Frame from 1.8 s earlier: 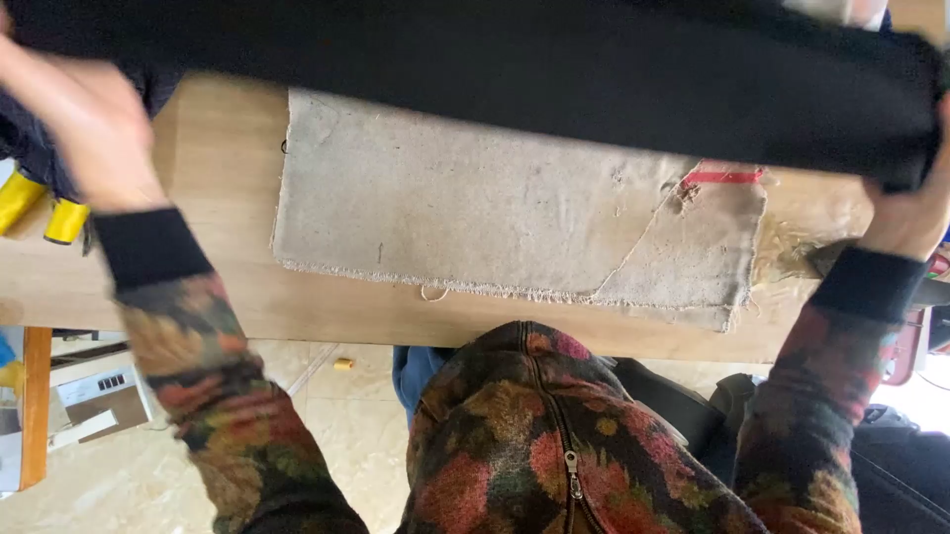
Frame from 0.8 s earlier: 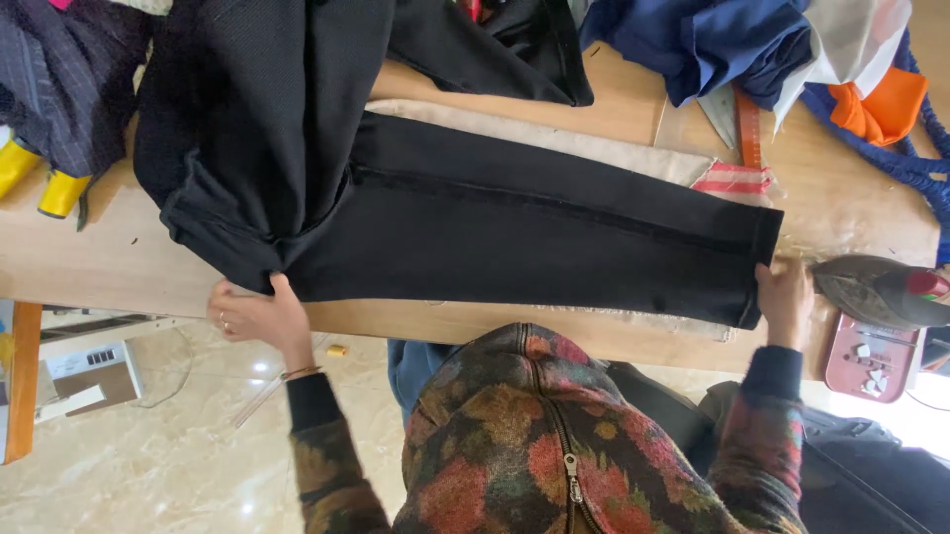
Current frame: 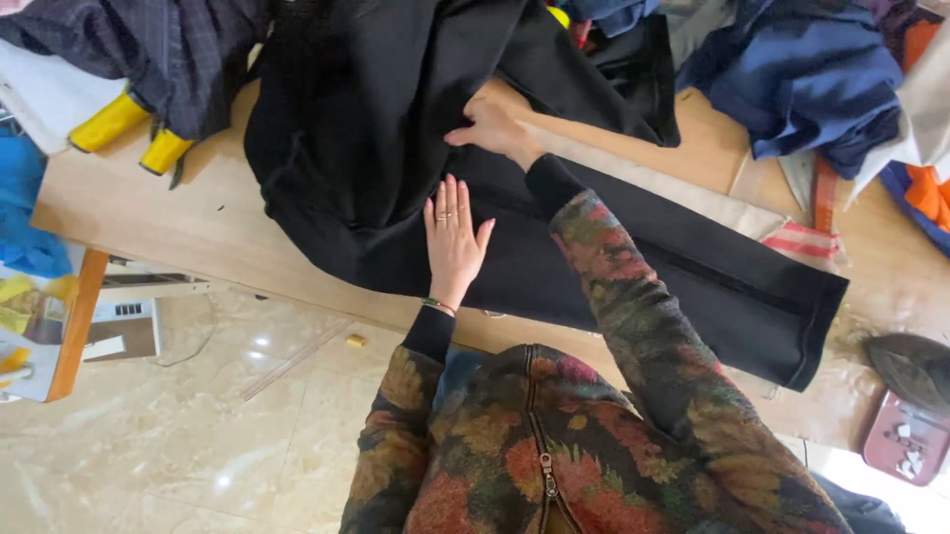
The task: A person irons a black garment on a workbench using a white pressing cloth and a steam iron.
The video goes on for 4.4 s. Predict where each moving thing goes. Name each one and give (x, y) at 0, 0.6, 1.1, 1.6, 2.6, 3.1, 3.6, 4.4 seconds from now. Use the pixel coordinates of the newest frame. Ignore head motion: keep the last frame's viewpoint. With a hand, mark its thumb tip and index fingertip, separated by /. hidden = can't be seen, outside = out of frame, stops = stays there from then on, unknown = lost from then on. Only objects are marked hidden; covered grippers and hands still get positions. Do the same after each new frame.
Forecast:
white pressing cloth: (913, 111) (913, 111) (913, 111) (913, 111) (697, 298) (622, 312) (592, 265) (528, 188)
left hand: (493, 218)/(463, 181) (494, 220)/(464, 181) (571, 261)/(555, 214) (657, 312)/(667, 268) (580, 280)/(585, 271) (563, 276)/(559, 279) (502, 260)/(495, 260) (560, 252)/(548, 209)
right hand: (444, 139)/(455, 133) (505, 247)/(508, 194) (678, 291)/(705, 257) (816, 209)/(846, 186) (583, 285)/(583, 255) (606, 223)/(606, 208) (641, 139)/(650, 144) (615, 236)/(625, 218)

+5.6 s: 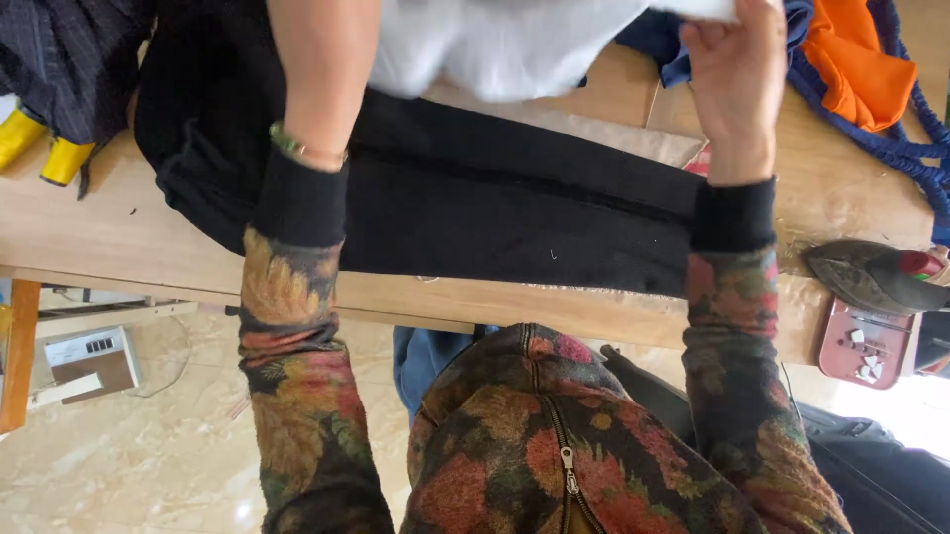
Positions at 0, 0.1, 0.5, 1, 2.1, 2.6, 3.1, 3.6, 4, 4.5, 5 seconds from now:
white pressing cloth: (505, 37) (556, 32) (461, 124) (459, 172) (455, 179) stops
steam iron: (883, 279) (883, 279) (883, 279) (883, 279) (881, 278) (617, 214) (469, 172) (472, 183) (490, 188) (483, 187) (408, 170)
right hand: outside (723, 64)/(719, 20) (581, 209)/(574, 215) (594, 228)/(594, 249) (907, 276)/(914, 248) (609, 206)/(634, 167) (443, 159)/(471, 132) (450, 174)/(477, 145) (466, 185)/(494, 150) (460, 181)/(485, 150) (375, 156)/(400, 125)

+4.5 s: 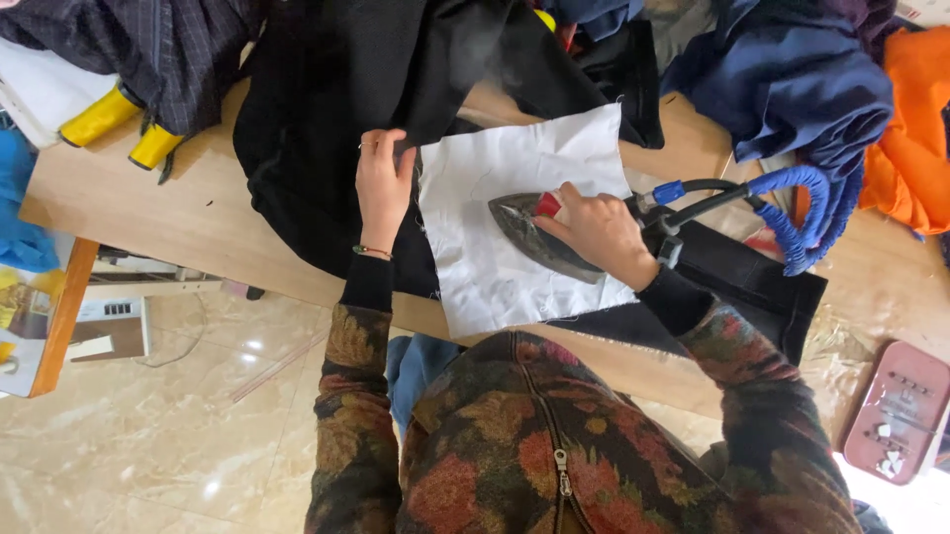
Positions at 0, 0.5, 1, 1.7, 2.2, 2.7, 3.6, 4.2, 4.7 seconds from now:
steam iron: (555, 233) (484, 203) (516, 225) (581, 244) (585, 247) (536, 229) (566, 236) (590, 241) (594, 248)
left hand: (410, 148)/(401, 138) (409, 136)/(395, 128) (394, 139)/(387, 138) (509, 250)/(504, 249) (435, 203)/(428, 179) (413, 190)/(419, 178) (404, 183)/(412, 177) (474, 249)/(468, 233) (523, 311)/(520, 297)
right hand: (537, 226)/(567, 199) (460, 189)/(488, 163) (494, 212)/(525, 192) (569, 235)/(600, 216) (566, 234)/(592, 218) (509, 216)/(540, 197) (548, 216)/(578, 200) (574, 242)/(609, 210) (593, 240)/(607, 222)

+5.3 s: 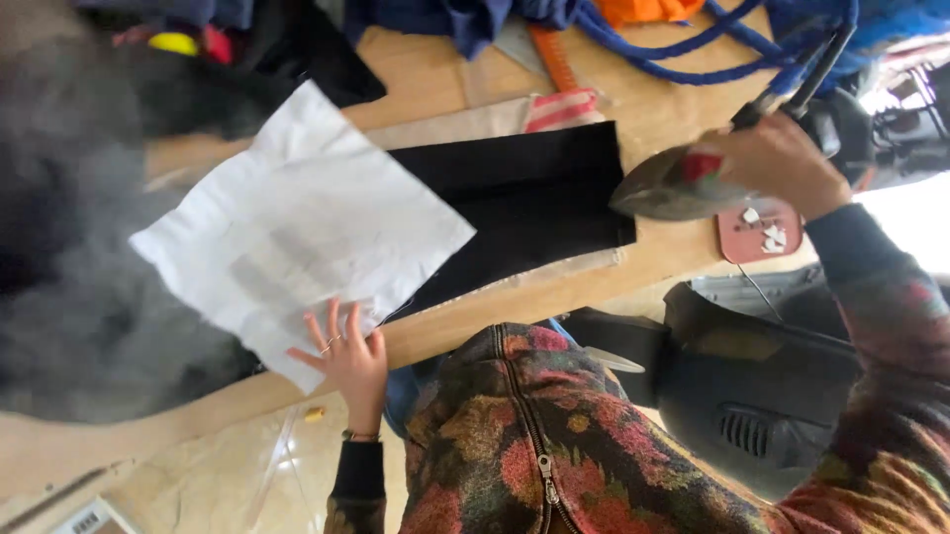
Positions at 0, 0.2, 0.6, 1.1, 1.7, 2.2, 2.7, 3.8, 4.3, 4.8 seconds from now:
black trousers: (119, 274) (119, 274) (119, 274) (119, 274) (209, 279) (195, 274) (167, 243) (176, 243) outside (214, 281)
white pressing cloth: (304, 234) (304, 234) (305, 224) (361, 144) (458, 7) stops
steam iron: (698, 178) (761, 157) (765, 149) (748, 151) stops
left hand: (366, 330)/(360, 310) (355, 343)/(350, 316) (309, 323)/(311, 323) (405, 104)/(407, 76) (260, 334)/(227, 311) (110, 383)/(102, 388) outside (8, 362)/(17, 355) unknown
right hand: (720, 160)/(688, 147) (796, 133)/(771, 120) (785, 137)/(793, 128) (554, 172)/(549, 109) (563, 196)/(573, 159) (657, 196)/(640, 194) (672, 87)/(667, 69) (656, 56)/(662, 54) (646, 65)/(632, 68) (582, 155)/(590, 166)

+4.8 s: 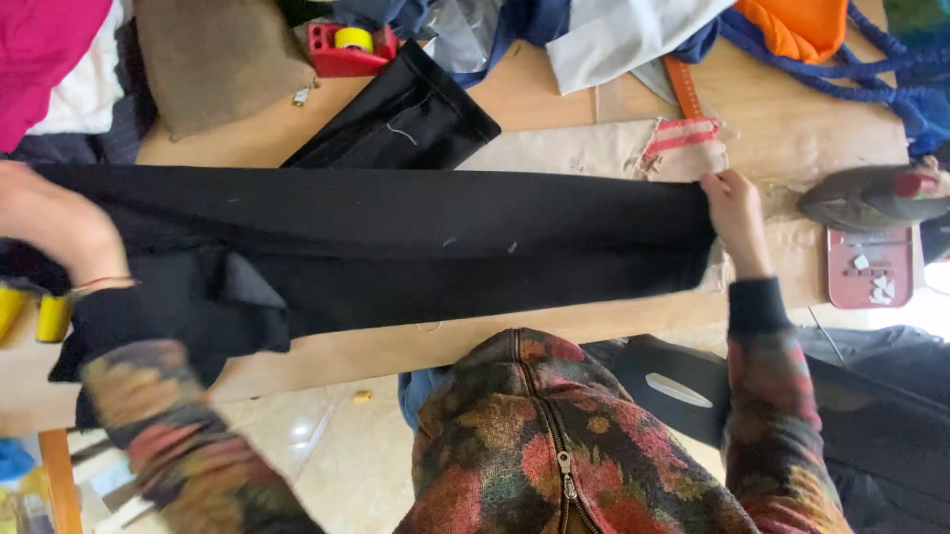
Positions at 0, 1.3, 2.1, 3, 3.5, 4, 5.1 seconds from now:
black trousers: (349, 245) (405, 222) (404, 263) (335, 227) (307, 239) (303, 254) (278, 259)
left hand: (6, 166)/(33, 181) (514, 325)/(529, 316) (413, 283)/(407, 283) (233, 308)/(231, 311) (246, 289)/(231, 295) (186, 344)/(189, 360) (158, 315)/(163, 315)
right hand: (705, 176)/(708, 188) (681, 183)/(692, 177) (867, 268)/(865, 234) (666, 175)/(668, 176) (666, 184)/(677, 181) (658, 197)/(665, 202) (753, 163)/(751, 147)

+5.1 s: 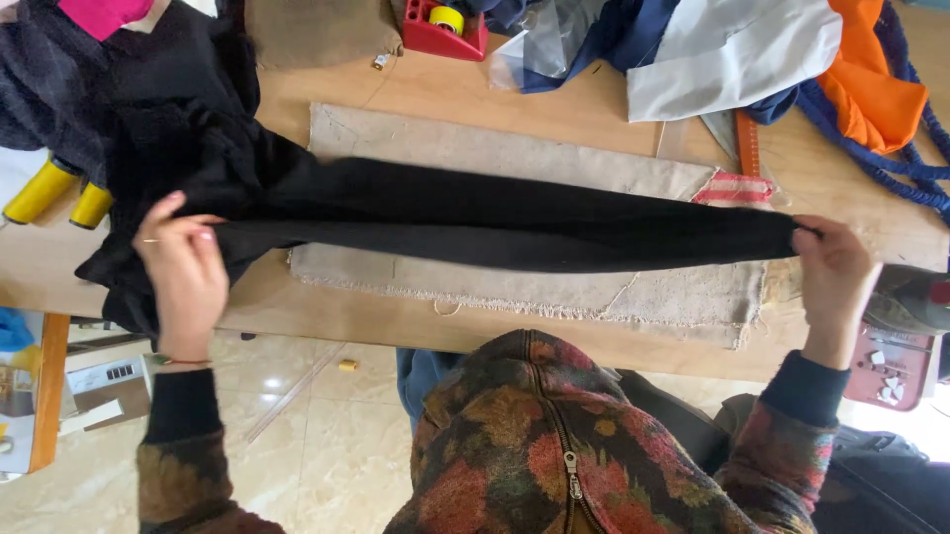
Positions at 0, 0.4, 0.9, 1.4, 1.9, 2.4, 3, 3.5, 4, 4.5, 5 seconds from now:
black trousers: (349, 208) (345, 239) (362, 197) (383, 80) (355, 191) (358, 215) (349, 217) (351, 249) (259, 325) (308, 241) (360, 205)
left hand: (198, 234)/(203, 236) (266, 266)/(250, 239) (145, 158)/(141, 142) unknown
right hand: (798, 237)/(801, 221) (807, 230)/(802, 216) (777, 218)/(781, 214) (826, 188)/(813, 170) (702, 278)/(693, 267) (682, 223)/(692, 204) (688, 229)/(703, 198) (881, 248)/(867, 231) (748, 364)/(722, 325) (748, 287)/(736, 283) (692, 211)/(688, 213)

